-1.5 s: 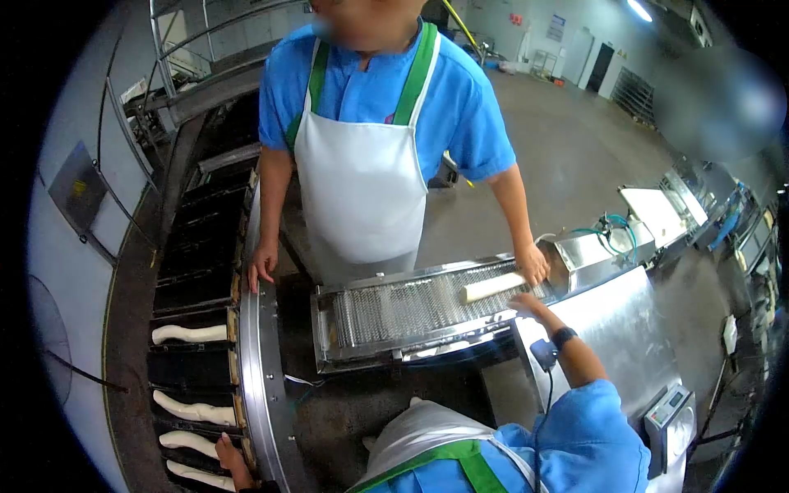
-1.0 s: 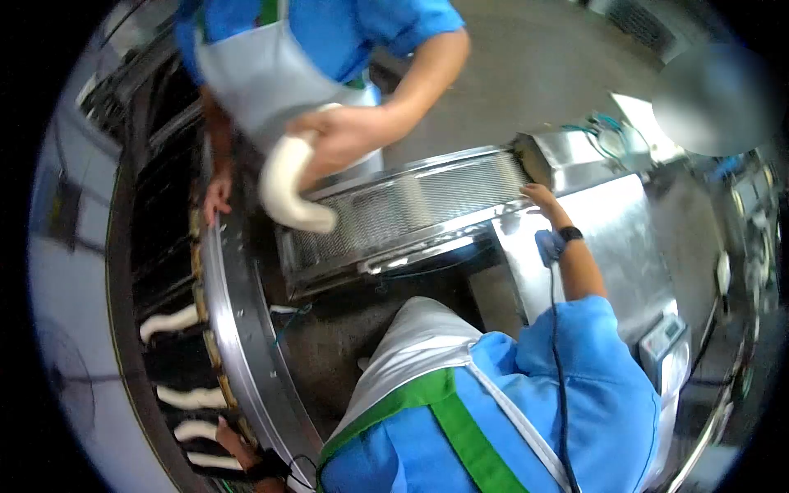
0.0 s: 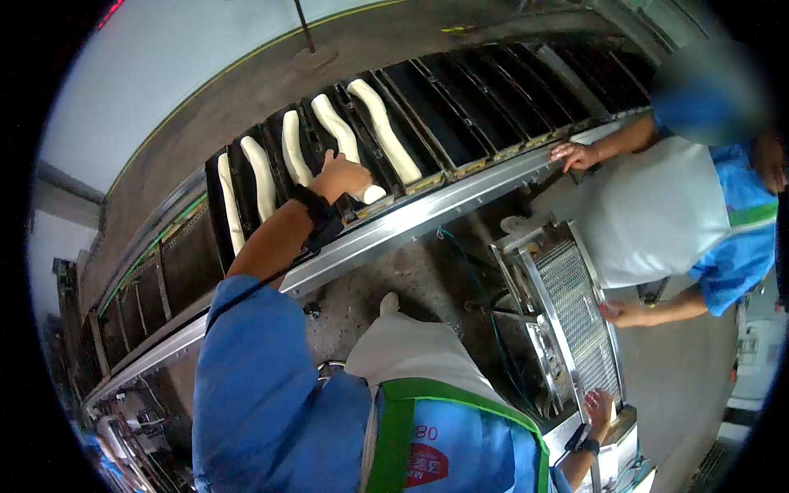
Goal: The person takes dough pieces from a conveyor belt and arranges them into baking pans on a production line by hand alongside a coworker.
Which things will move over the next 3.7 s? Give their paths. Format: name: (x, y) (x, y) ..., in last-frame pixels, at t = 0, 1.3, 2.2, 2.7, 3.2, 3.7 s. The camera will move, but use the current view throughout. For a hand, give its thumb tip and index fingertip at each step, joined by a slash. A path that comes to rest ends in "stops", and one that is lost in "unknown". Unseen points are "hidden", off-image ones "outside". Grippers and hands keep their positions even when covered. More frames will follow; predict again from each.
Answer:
long white dough piece: (346, 143) (270, 173) (270, 173) (270, 173) (270, 173) hidden
long white dough piece: hidden (612, 352) (630, 305) (610, 86) (517, 105) (533, 108)
left hand: (367, 183)/(366, 179) (465, 134)/(460, 132) (542, 169)/(539, 168) (521, 136)/(514, 126) (524, 120)/(510, 115) (544, 131)/(538, 118)
right hand: (602, 389)/(598, 388) (590, 368)/(590, 364) (634, 320)/(635, 311) (614, 94)/(610, 90) (614, 169)/(612, 169) (617, 311)/(613, 312)

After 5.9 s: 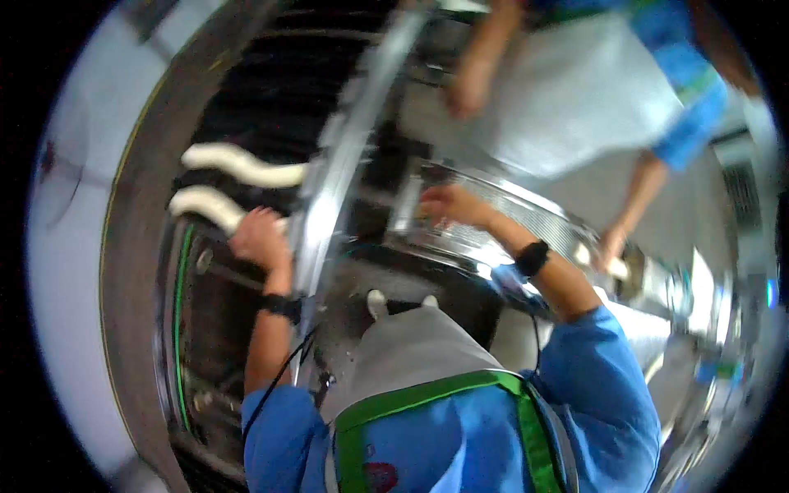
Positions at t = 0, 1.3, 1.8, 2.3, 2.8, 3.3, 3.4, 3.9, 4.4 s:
long white dough piece: (224, 212) (211, 207) (211, 208) (217, 210) (212, 226) stops
long white dough piece: hidden hidden hidden hidden hidden hidden hidden (619, 269) (599, 266)
left hand: (262, 216)/(265, 212) (248, 208)/(250, 212) (245, 212)/(247, 216) (251, 217)/(253, 219) (241, 233)/(241, 233) (235, 236)/(239, 235) (237, 235)/(241, 234) (238, 230)/(241, 230) (242, 236)/(240, 235)
right hand: (426, 206)/(422, 203) (593, 299)/(589, 298) (598, 297)/(594, 299) (592, 297)/(590, 297) (598, 290)/(594, 291) (597, 290)/(594, 290) (599, 289)/(595, 289) (609, 286)/(606, 285) (603, 265)/(608, 260)

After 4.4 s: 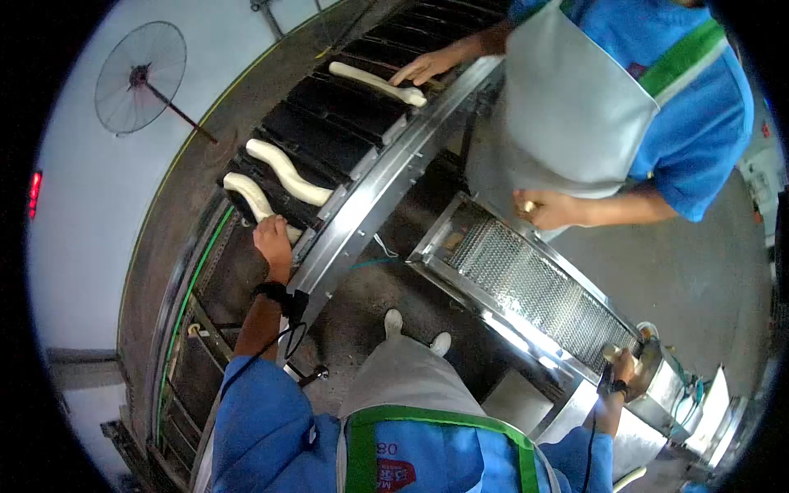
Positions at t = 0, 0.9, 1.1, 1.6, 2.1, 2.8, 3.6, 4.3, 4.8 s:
long white dough piece: (256, 203) (238, 203) stops
long white dough piece: (613, 354) (556, 309) (273, 148) (285, 129) (299, 126) (314, 139) (205, 278) stops
left hand: (280, 221)/(279, 220) (306, 208)/(308, 195) (306, 212)/(307, 204) (234, 247)/(232, 233) (259, 229)/(247, 208) (256, 224)/(250, 202) (309, 151)/(282, 142) (378, 139)/(379, 137) (535, 196)/(537, 193)
right hand: (617, 354)/(623, 350) (611, 349)/(606, 321) (448, 178)/(458, 148) (329, 153)/(336, 142) (309, 138)/(317, 131) (336, 156)/(342, 151) (598, 273)/(597, 272) (563, 260)/(563, 258) (592, 338)/(594, 337)

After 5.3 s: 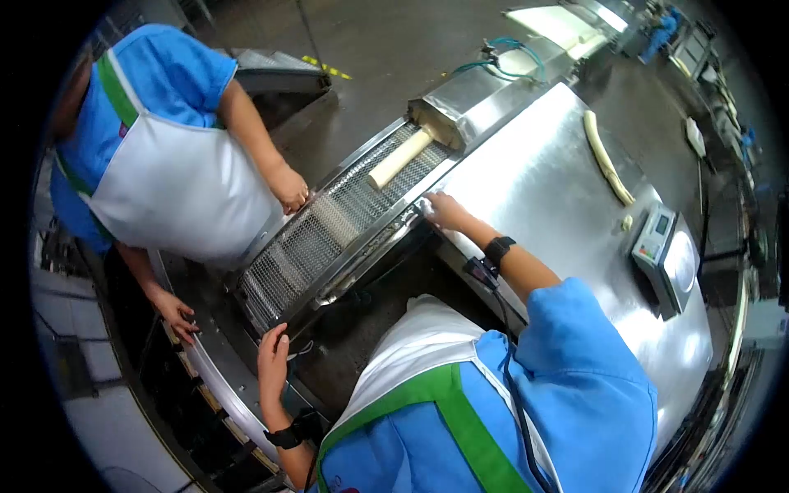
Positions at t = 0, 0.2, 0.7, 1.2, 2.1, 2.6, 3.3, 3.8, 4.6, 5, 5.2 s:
long white dough piece: (401, 158) (401, 158) (359, 185) (260, 232) (167, 382) (178, 373) (182, 376) (184, 375) (181, 367) (186, 372) (186, 373)
left hand: (283, 339)/(282, 328) (272, 350)/(271, 342) (263, 376)/(261, 371) (243, 361)/(243, 356) (178, 373)/(188, 374) (195, 370)/(190, 373) (198, 375)/(186, 371) (196, 376)/(178, 374) (198, 372)/(186, 369) (195, 368)/(193, 378) (204, 367)/(191, 372)
right hand: (427, 216)/(424, 196) (408, 187)/(404, 165) (408, 155)/(400, 143) (298, 204)/(294, 195) (159, 330)/(155, 322) (247, 232)/(250, 232) (394, 162)/(398, 162) (402, 156)/(406, 157) (386, 135)/(389, 138) (381, 154)/(381, 150) (372, 153)/(374, 144)

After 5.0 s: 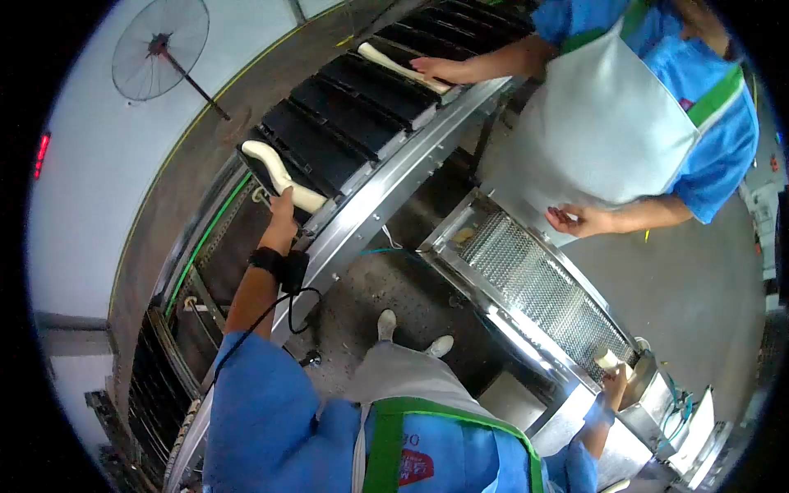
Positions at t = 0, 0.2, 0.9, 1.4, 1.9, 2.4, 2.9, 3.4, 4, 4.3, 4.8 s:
long white dough piece: (282, 179) (281, 180) (274, 163) stops
long white dough piece: (610, 362) (621, 376) (351, 93) (292, 142) (326, 143) stops
long white dough piece: hidden hidden hidden hidden hidden hidden hidden hidden hidden (632, 363) (619, 372)
left hand: (294, 196)/(280, 188) (300, 206)/(285, 186) (302, 205)/(300, 207) (306, 201)/(303, 205) (331, 191)/(331, 189) (337, 175)/(332, 176) (316, 177)/(313, 172) (294, 184)/(295, 181) (282, 193)/(282, 182) (284, 195)/(282, 191) (295, 192)/(292, 196)
right hand: (609, 372)/(613, 369) (615, 382)/(623, 377) (377, 113)/(376, 108) (325, 168)/(331, 161) (438, 219)/(440, 212) (590, 391)/(586, 388) (589, 398)/(588, 391) (595, 408)/(591, 401) (619, 385)/(617, 382) (627, 373)/(623, 371) (616, 373)/(620, 372)

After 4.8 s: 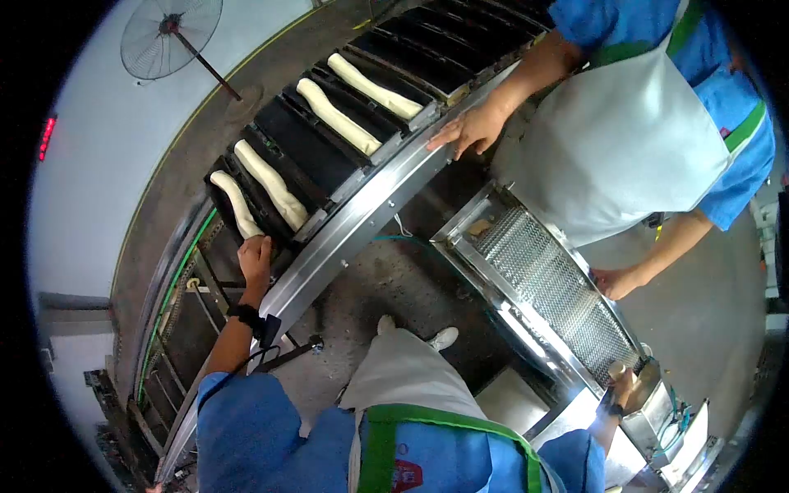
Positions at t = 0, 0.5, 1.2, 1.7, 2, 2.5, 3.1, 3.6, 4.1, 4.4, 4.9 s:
long white dough piece: (619, 371) (643, 374) (186, 287) (186, 287) (186, 287) (186, 287) (186, 287) hidden hidden hidden hidden
long white dough piece: hidden hidden hidden hidden hidden hidden hidden hidden hidden (651, 361) (632, 359)
left hand: (267, 240)/(265, 241) (257, 272)/(261, 278) (236, 293)/(240, 289) (305, 265)/(309, 256) (390, 215)/(388, 190) (470, 113)/(463, 88) (382, 170)/(372, 173) (348, 128)/(352, 122) (392, 131)/(391, 97) (368, 127)/(365, 106) (368, 107)/(364, 112)
right hand: (616, 372)/(621, 369) (650, 409)/(650, 394) (293, 270)/(293, 247) (505, 296)/(500, 287) (575, 347)/(569, 341) (607, 374)/(600, 371) (634, 337)/(627, 333) (641, 312)/(635, 309) (630, 337)/(623, 334) (625, 348)/(625, 349) (635, 362)/(636, 364)

